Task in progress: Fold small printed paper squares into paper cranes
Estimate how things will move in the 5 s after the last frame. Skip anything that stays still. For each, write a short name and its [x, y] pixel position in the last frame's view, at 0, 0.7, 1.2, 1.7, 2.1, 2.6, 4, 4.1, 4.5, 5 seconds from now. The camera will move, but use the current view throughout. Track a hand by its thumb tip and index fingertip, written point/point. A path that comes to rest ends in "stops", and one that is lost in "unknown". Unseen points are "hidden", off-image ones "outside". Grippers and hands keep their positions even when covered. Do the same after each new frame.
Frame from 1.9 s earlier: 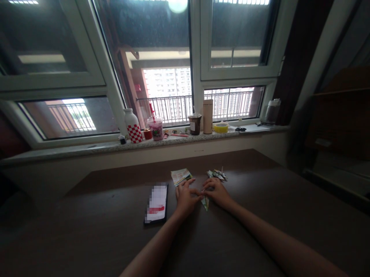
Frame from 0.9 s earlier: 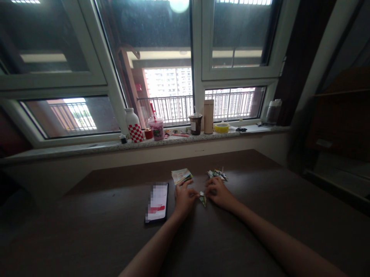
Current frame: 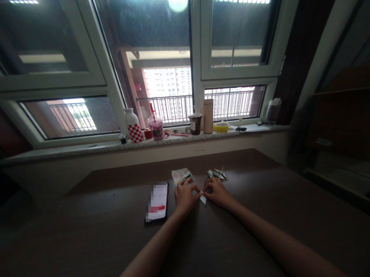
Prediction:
left hand: [201, 194]/[200, 193] [199, 195]/[200, 195] [202, 199]/[201, 196] [205, 207]/[201, 195] [200, 201]/[200, 195] [199, 196]/[200, 194] [201, 193]/[200, 192] [202, 193]/[200, 191] [200, 194]/[200, 192] [198, 194]/[200, 192]
right hand: [203, 194]/[203, 192] [205, 195]/[203, 194] [205, 199]/[204, 194] [206, 201]/[204, 194] [207, 207]/[204, 194] [207, 197]/[205, 195] [203, 192]/[204, 189] [203, 192]/[204, 190] [205, 192]/[204, 190] [207, 194]/[203, 192]

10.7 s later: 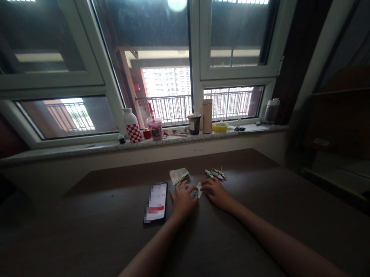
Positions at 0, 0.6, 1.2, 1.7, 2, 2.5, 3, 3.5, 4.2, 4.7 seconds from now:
right hand: [207, 192]/[200, 191] [203, 194]/[201, 193] [200, 192]/[199, 192] [201, 192]/[202, 192] [201, 190]/[201, 190] [200, 190]/[202, 191] [199, 189]/[202, 191] [200, 188]/[202, 190] [200, 191]/[202, 190] [203, 191]/[203, 188]

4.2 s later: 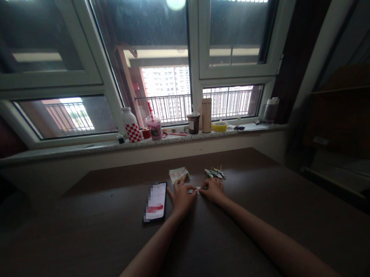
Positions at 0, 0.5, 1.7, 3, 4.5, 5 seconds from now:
right hand: [199, 190]/[201, 190] [202, 190]/[202, 187] [207, 189]/[203, 188] [204, 187]/[203, 186] [203, 192]/[199, 194] [201, 189]/[201, 190]

